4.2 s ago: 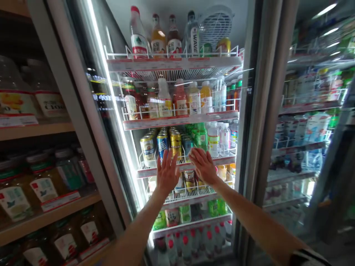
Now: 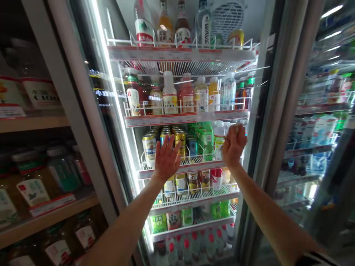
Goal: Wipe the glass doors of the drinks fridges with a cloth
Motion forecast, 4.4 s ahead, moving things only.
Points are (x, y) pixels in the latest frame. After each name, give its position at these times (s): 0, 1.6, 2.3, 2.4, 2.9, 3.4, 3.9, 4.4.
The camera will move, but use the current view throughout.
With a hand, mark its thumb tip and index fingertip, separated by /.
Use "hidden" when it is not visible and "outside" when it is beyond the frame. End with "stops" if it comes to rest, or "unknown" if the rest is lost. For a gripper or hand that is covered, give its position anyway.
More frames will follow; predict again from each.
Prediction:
small beige cloth: (234, 132) (158, 150) (181, 135) (169, 137) (188, 142) (184, 136) (171, 137) (160, 122)
left hand: (178, 154)/(181, 143) (167, 154)/(165, 144) (191, 141)/(190, 133) (176, 145)/(174, 134) (191, 152)/(194, 141) (188, 146)/(191, 134) (176, 147)/(179, 135) (166, 130)/(169, 118)
right hand: (220, 143)/(222, 130) (227, 144)/(229, 129) (228, 145)/(230, 133) (228, 145)/(230, 133) (231, 131)/(234, 116) (233, 124)/(235, 110) stops

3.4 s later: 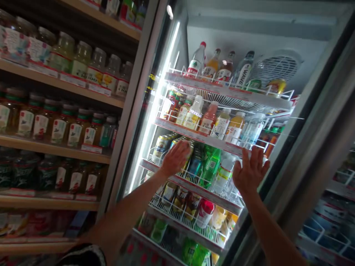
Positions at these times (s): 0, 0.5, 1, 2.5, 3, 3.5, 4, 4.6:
small beige cloth: (184, 149) (174, 143) (171, 128) (178, 119) (166, 112) (160, 121) (164, 120) (188, 127)
left hand: (184, 158)/(190, 149) (174, 154)/(181, 146) (173, 137)/(179, 129) (180, 127)/(187, 118) (173, 122)/(177, 111) (167, 131)/(170, 121) (171, 131)/(174, 120) (193, 140)/(199, 129)

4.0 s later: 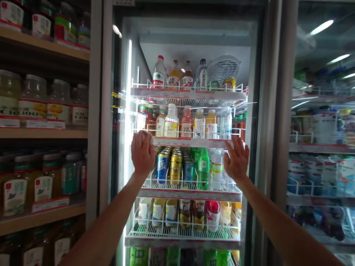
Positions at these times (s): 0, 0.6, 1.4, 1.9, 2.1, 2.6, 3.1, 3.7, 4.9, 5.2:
small beige cloth: (144, 137) (171, 137) (174, 149) (151, 153) (136, 141) (134, 117) (152, 110) (183, 121) (173, 134) (148, 132)
left hand: (155, 146)/(155, 134) (180, 147)/(183, 135) (177, 157)/(184, 148) (157, 162)/(162, 152) (147, 147)/(145, 136) (143, 120)/(140, 111) (161, 117)/(160, 106) (185, 134)/(191, 123) (177, 145)/(182, 135) (157, 138)/(157, 126)
right hand: (225, 153)/(224, 141) (226, 153)/(225, 141) (226, 155)/(225, 142) (226, 155)/(226, 142) (225, 155)/(226, 142) (225, 151)/(226, 138) (208, 127)/(212, 114) stops

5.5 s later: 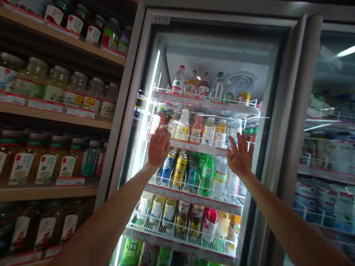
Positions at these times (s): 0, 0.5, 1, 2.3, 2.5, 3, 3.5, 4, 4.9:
small beige cloth: (163, 136) (161, 148) (146, 154) (189, 157) (152, 137) (154, 133) (161, 130) (162, 128) (175, 126)
left hand: (171, 143)/(174, 133) (166, 156)/(170, 146) (156, 161)/(158, 150) (187, 167)/(196, 161) (163, 144)/(164, 134) (162, 140)/(165, 130) (170, 139)/(173, 128) (171, 134)/(170, 123) (177, 134)/(182, 126)
right hand: (226, 148)/(229, 135) (228, 153)/(231, 140) (229, 153)/(231, 140) (224, 159)/(231, 146) stops

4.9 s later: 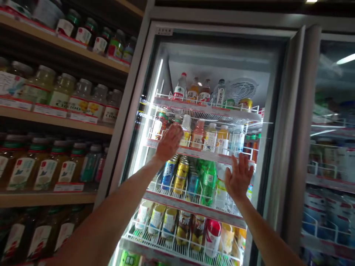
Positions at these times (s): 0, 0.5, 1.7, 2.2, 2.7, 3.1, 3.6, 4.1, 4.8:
small beige cloth: (176, 132) (199, 135) (157, 128) (142, 147) (158, 167) (179, 177) (182, 157) (198, 157) (252, 178)
left hand: (178, 141)/(183, 132) (198, 144)/(204, 136) (163, 135)/(164, 124) (151, 153)/(151, 142) (159, 176)/(166, 167) (177, 185)/(185, 179) (186, 163)/(185, 149) (164, 162)/(163, 150) (165, 164)/(163, 150)
right hand: (227, 167)/(233, 155) (221, 153)/(223, 141) (223, 153)/(224, 142) (224, 154)/(224, 143) (224, 154)/(224, 143) (225, 155)/(224, 144) (201, 164)/(198, 150) (199, 174)/(195, 163) (238, 184)/(244, 173)

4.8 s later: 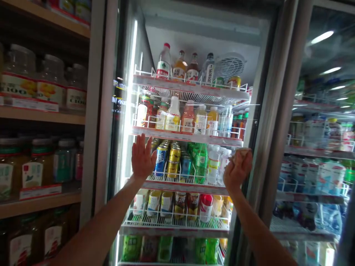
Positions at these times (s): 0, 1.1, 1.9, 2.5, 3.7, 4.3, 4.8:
small beige cloth: (240, 154) (203, 127) (245, 101) (207, 97) (192, 132) (212, 118) (211, 132)
right hand: (228, 162)/(234, 151) (203, 139)/(199, 127) (232, 110)/(239, 97) (203, 108)/(201, 94) (195, 144)/(187, 134) (206, 134)/(204, 120) (207, 147)/(203, 135)

